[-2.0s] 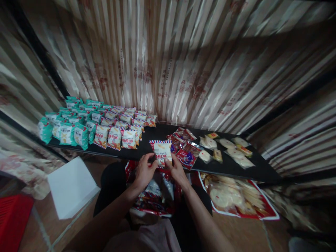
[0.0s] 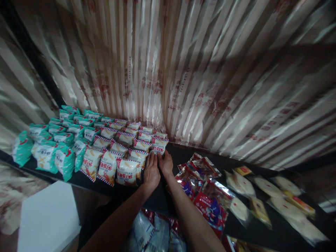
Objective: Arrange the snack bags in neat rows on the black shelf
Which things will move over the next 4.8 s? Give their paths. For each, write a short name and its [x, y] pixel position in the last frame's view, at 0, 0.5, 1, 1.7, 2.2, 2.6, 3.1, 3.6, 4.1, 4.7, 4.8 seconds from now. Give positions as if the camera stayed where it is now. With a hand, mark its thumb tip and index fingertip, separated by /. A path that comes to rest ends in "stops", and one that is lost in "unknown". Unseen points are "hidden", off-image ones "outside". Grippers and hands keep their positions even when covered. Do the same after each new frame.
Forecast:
white snack bag with striped edges: [159, 146] [159, 145] [157, 153] stops
white snack bag with striped edges: hidden hidden hidden [137, 229] [139, 228] [151, 244] outside outside [162, 249] [162, 198] [161, 190]
left hand: [154, 168]/[156, 156] [154, 166]/[157, 155] [155, 178]/[159, 167] unknown
right hand: [159, 153]/[161, 151] [160, 152]/[161, 151] [162, 161]/[167, 155] [156, 239]/[149, 226] [152, 229]/[148, 225] unknown

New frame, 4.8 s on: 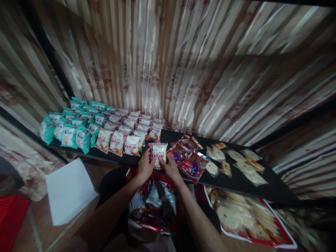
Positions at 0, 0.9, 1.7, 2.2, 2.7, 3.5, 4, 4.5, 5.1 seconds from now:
white snack bag with striped edges: [158, 154] [156, 134] [155, 135] stops
white snack bag with striped edges: hidden hidden hidden hidden [141, 201] [150, 186] [151, 184] [159, 190] [149, 189]
left hand: [154, 158]/[150, 149] [153, 149]/[155, 141] [153, 152]/[154, 143] [145, 191]/[147, 187] [138, 214]/[140, 197] [146, 205]/[152, 182] [147, 197]/[151, 179] [145, 203]/[155, 186] [143, 193]/[147, 183]
right hand: [159, 158]/[160, 154] [157, 138]/[159, 135] [157, 140]/[162, 137] [150, 179]/[147, 175] [143, 207]/[138, 197] [156, 192]/[154, 179] [157, 190]/[155, 178] [157, 196]/[157, 192] [152, 202]/[151, 196]

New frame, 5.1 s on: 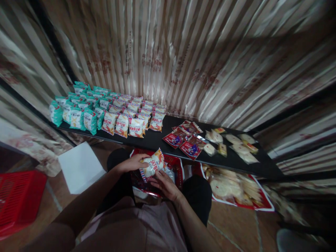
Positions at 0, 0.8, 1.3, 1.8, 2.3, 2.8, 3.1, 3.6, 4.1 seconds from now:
white snack bag with striped edges: [153, 164] [154, 156] [161, 129] [157, 124] stops
left hand: [148, 165]/[152, 158] [156, 152]/[157, 145] [153, 144]/[157, 136] [150, 142]/[155, 134] [149, 142]/[153, 132] [150, 142]/[153, 133] [155, 157]/[160, 155] [157, 176]/[158, 170] [157, 169]/[154, 167]
right hand: [157, 172]/[155, 169] [156, 160]/[155, 155] [160, 134]/[160, 132] [158, 128]/[159, 126] [157, 126]/[164, 123] [158, 127]/[163, 123] [164, 146]/[164, 142] [161, 173]/[160, 169] [162, 173]/[160, 166]

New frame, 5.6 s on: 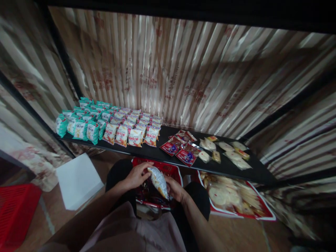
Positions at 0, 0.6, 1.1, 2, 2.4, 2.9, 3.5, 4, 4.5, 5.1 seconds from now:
white snack bag with striped edges: [159, 181] [152, 169] [157, 146] [153, 137] [153, 137] [152, 136] [155, 135] [154, 134] stops
white snack bag with striped edges: [135, 138] [135, 138] [135, 138] [135, 138] [135, 138] [135, 138] [135, 138] [135, 138] [131, 149] [130, 152]
left hand: [149, 174]/[153, 170] [148, 165]/[152, 164] [150, 157]/[155, 151] [145, 155]/[149, 145] [146, 152]/[150, 144] [149, 151]/[151, 143] [154, 146]/[155, 139] [154, 146]/[156, 139] [153, 146]/[155, 138] [153, 145]/[154, 137]
right hand: [160, 177]/[157, 178] [153, 176]/[151, 167] [158, 151]/[158, 146] [152, 143]/[158, 138] [152, 140]/[155, 136] [159, 141]/[161, 137] [164, 125]/[165, 124] [160, 123]/[161, 121] [165, 122]/[164, 123] [164, 121]/[163, 123]

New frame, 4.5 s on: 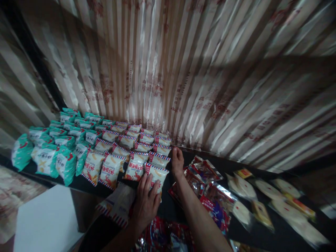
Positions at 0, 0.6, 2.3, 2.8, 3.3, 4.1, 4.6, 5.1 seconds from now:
white snack bag with striped edges: [156, 176] [155, 175] [150, 183] stops
white snack bag with striped edges: [118, 204] [114, 213] [118, 194] [124, 181] [130, 176] stops
white snack bag with striped edges: outside outside outside outside hidden hidden hidden [173, 244]
left hand: [156, 194]/[159, 182] [155, 192]/[157, 179] [153, 238]/[155, 235] [118, 200]/[123, 189] [128, 189]/[125, 174] [113, 178]/[103, 166] [111, 194]/[108, 179] outside
right hand: [173, 149]/[172, 148] [172, 148]/[170, 150] [124, 195]/[115, 186] [135, 173]/[133, 165] [146, 187]/[156, 173] [139, 191]/[145, 176] [158, 216]/[160, 199] outside

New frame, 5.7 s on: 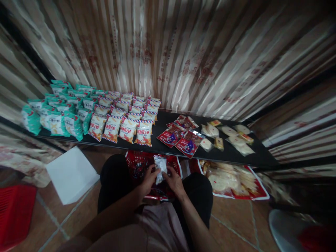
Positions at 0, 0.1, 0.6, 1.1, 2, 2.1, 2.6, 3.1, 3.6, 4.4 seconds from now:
white snack bag with striped edges: [144, 132] [144, 132] [144, 132] [144, 132] [144, 132] [144, 132] [144, 132] [144, 132] [146, 130] [148, 124]
white snack bag with striped edges: [160, 169] [159, 171] [155, 182] [154, 182] [148, 189] [147, 184] [152, 159] [152, 143] [158, 141] [153, 135]
left hand: [160, 169]/[157, 166] [159, 168]/[156, 167] [159, 174]/[155, 167] [151, 165]/[153, 166] [147, 173]/[146, 171] [148, 169]/[147, 166] [145, 149]/[148, 141] [142, 149]/[141, 140] [143, 142]/[140, 132] [141, 138]/[141, 128]
right hand: [164, 172]/[165, 167] [163, 175]/[164, 169] [160, 172]/[161, 167] [161, 168]/[161, 166] [154, 171]/[149, 173] [149, 185]/[146, 171] [154, 162]/[154, 155] [155, 149]/[156, 144] [161, 146]/[163, 143] [155, 141]/[158, 137]

